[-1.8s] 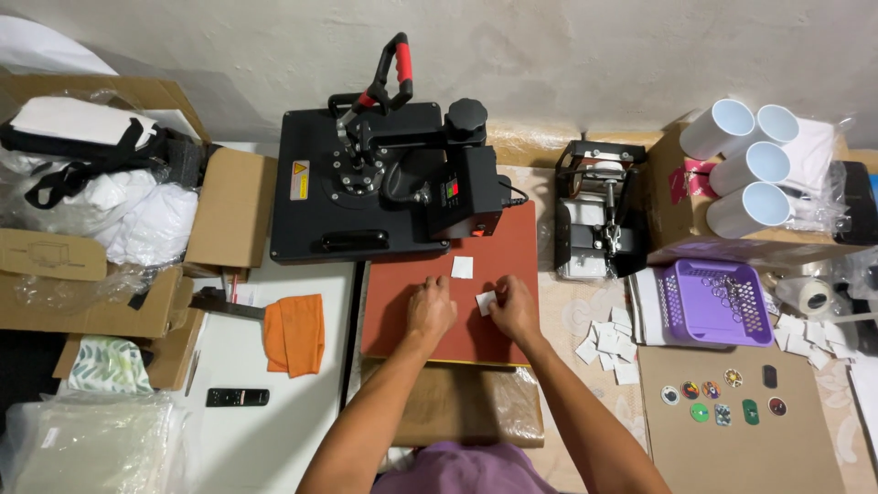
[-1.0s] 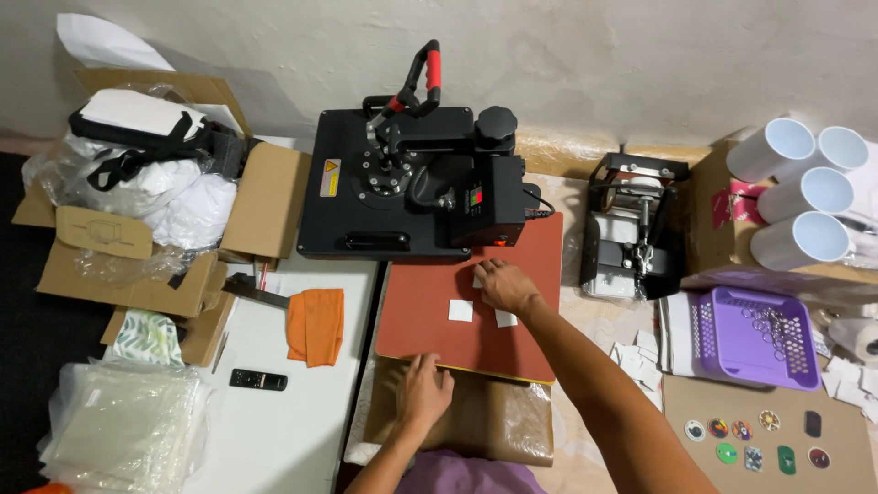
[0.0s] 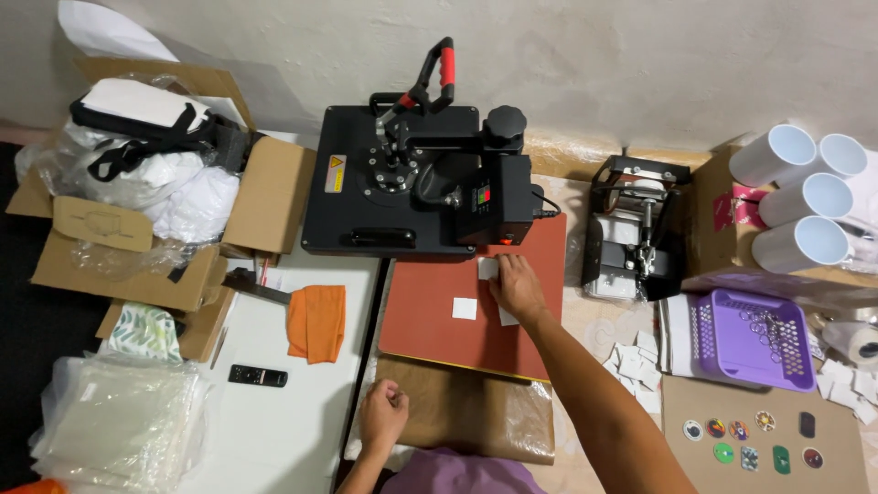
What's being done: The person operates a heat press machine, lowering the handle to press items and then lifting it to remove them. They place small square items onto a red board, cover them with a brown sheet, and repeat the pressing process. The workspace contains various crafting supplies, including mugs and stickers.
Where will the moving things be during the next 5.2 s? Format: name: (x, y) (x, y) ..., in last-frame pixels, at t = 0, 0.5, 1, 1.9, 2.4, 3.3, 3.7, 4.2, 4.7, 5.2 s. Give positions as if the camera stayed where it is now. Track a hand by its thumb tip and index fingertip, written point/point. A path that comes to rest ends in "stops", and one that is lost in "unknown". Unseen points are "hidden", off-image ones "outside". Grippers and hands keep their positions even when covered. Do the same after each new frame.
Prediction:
glossy brown sheet: (462, 410) (465, 407) (463, 428) (473, 320) (472, 294) (474, 297) (474, 297) (474, 297) hidden hidden
black heat press upper platen: (392, 181) (392, 181) (392, 181) (392, 181) (392, 181) (392, 181) (394, 183) (438, 266) (476, 282) (481, 282)
red and black heat press lever handle: (447, 67) (447, 67) (447, 67) (447, 67) (447, 67) (447, 67) (448, 64) (479, 115) (505, 119) (505, 119)
left hand: (400, 395)/(398, 391) (390, 413)/(377, 411) (365, 415)/(362, 418) (384, 321)/(375, 310) (389, 300)/(375, 284) (369, 266)/(363, 241) (390, 264)/(377, 227) (501, 347)/(499, 307) (402, 279)/(380, 260) (411, 296)/(382, 267)
right hand: (494, 279)/(496, 262) (554, 388)/(571, 382) (562, 452)/(556, 451) (560, 323)/(560, 318) (561, 319)/(564, 315) (562, 332)/(573, 325) (509, 361)/(512, 353) (502, 331)/(527, 297) (556, 303)/(579, 278) (550, 233)/(566, 192)

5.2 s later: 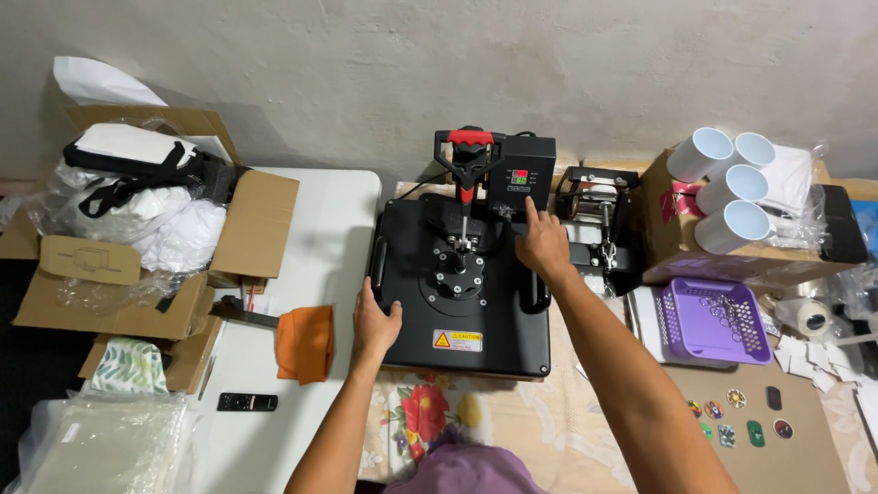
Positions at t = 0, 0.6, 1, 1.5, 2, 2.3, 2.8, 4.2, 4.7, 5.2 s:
left hand: (395, 304)/(366, 279) (396, 305)/(365, 278) (459, 212)/(448, 169) (517, 147)/(490, 137) (509, 141)/(486, 154) (509, 142)/(487, 152) (510, 141)/(488, 151) (509, 140)/(486, 152) (509, 141)/(487, 151) (509, 148)/(486, 150)
right hand: (519, 237)/(529, 200) (519, 250)/(532, 216) (530, 277)/(553, 257) stops

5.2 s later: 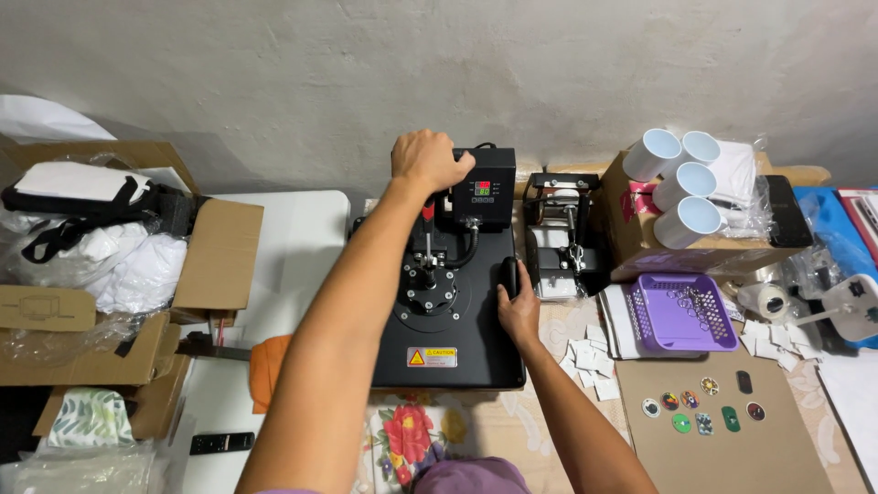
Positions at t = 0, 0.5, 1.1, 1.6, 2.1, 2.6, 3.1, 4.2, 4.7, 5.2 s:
red and black heat press lever handle: (431, 151) (429, 184) (425, 209) (429, 339) (434, 368) stops
left hand: (464, 162)/(443, 164) (466, 213)/(435, 206) (468, 230)/(445, 212) (465, 350)/(444, 345) (453, 375)/(453, 368) (454, 371)/(451, 369) (465, 367)/(453, 368) stops

